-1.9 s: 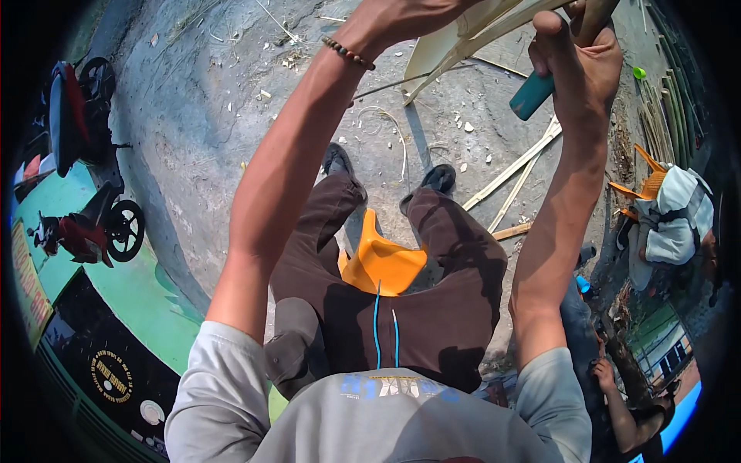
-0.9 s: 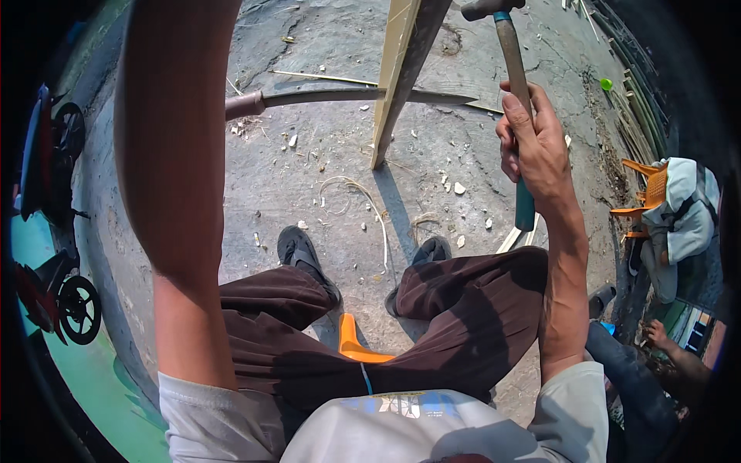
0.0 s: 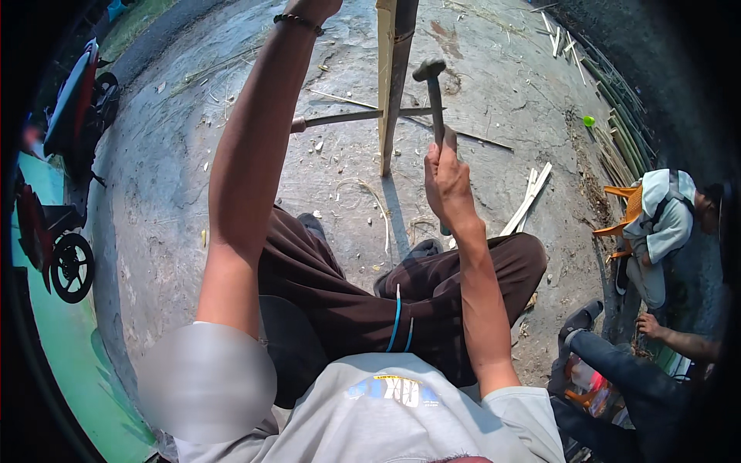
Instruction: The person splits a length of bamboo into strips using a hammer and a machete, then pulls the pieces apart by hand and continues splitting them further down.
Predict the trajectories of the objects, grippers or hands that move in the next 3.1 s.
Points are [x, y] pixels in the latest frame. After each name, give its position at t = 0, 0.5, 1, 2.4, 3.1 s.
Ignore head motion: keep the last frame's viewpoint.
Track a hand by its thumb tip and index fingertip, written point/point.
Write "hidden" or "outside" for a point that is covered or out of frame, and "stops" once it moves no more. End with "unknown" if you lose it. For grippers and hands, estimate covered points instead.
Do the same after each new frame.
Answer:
hammer with teal grip: [441, 141] [455, 127] [485, 104] [492, 94] [516, 131]
split bamboo length: [396, 41] [393, 44] [390, 50] hidden [376, 53]
machete with brown handle: [357, 116] [357, 116] [357, 116] [357, 116] [346, 133]
right hand: [432, 145]/[439, 132] [442, 130]/[450, 118] [460, 108]/[462, 100] [467, 101]/[460, 113] [505, 123]/[498, 143]

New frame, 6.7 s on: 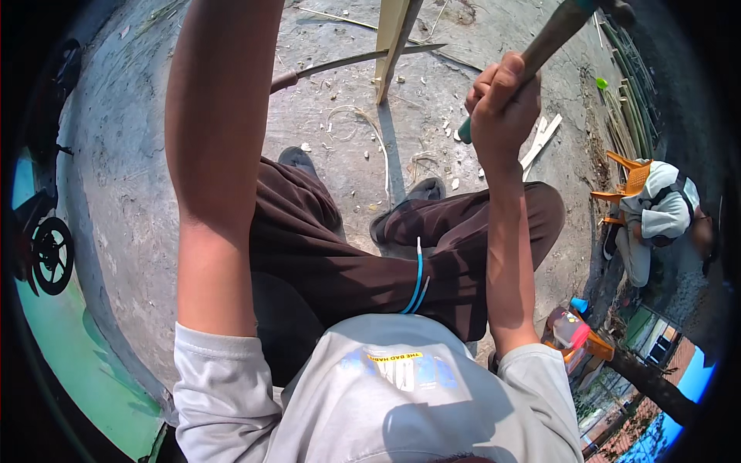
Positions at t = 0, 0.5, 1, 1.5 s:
hammer with teal grip: [527, 64] [452, 103] [448, 103] [433, 104]
right hand: [484, 59]/[481, 71] [444, 93]/[452, 104] [437, 91]/[445, 104] [426, 80]/[431, 91]

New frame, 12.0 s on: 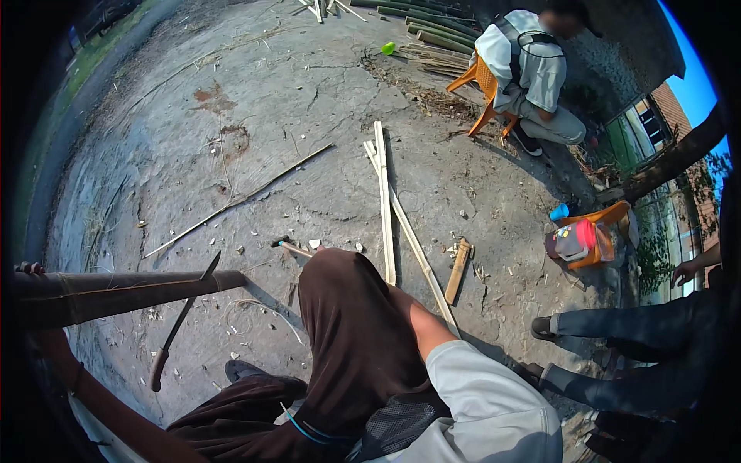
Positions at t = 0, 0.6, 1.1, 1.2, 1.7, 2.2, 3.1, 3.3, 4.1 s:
hammer with teal grip: [308, 255] [259, 134] [224, 215] [231, 210] [226, 229] [266, 238] [214, 234] [252, 278] [229, 323]
split bamboo length: [98, 295] [87, 260] [71, 281] [74, 275] [75, 283] [105, 228] [99, 295] [93, 304] [101, 284]
machete with brown handle: [182, 317] [182, 317] [182, 317] [182, 317] [182, 317] [182, 317] [182, 317] [182, 317] [182, 337]
right hand: [321, 265]/[325, 256] [255, 174]/[256, 172] [234, 235]/[233, 224] [243, 235]/[237, 216] [235, 246]/[222, 213] [258, 244]/[258, 229] [203, 251]/[204, 240] [232, 273]/[240, 270] [229, 332]/[233, 321]

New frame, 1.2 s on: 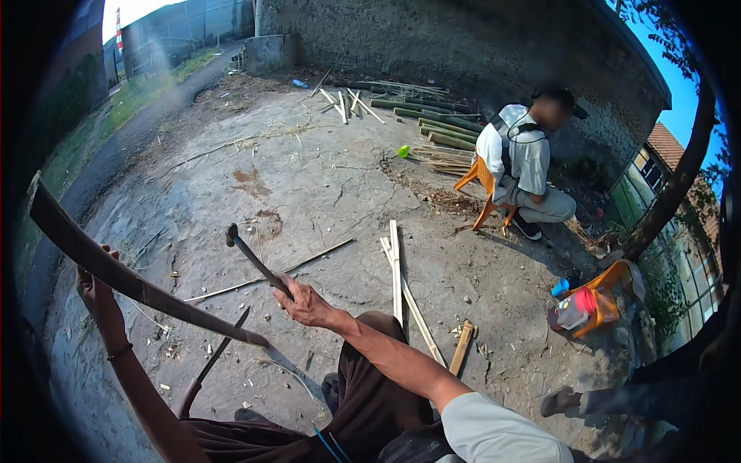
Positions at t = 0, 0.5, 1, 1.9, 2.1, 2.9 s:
hammer with teal grip: [271, 277] [268, 288] [297, 302] [260, 288] [277, 337] [257, 363]
split bamboo length: [127, 284] [125, 290] [171, 260] [150, 306] [142, 311] [157, 298]
left hand: [93, 258]/[96, 243] [89, 262]/[94, 249] [119, 201]/[131, 197] [73, 247]/[86, 236] [80, 257]/[91, 251] [93, 226]/[104, 237]
right hand: [278, 297]/[275, 282] [273, 302]/[266, 276] [290, 304]/[291, 294] [249, 300]/[249, 292] [261, 330]/[268, 329] [255, 369]/[260, 362]

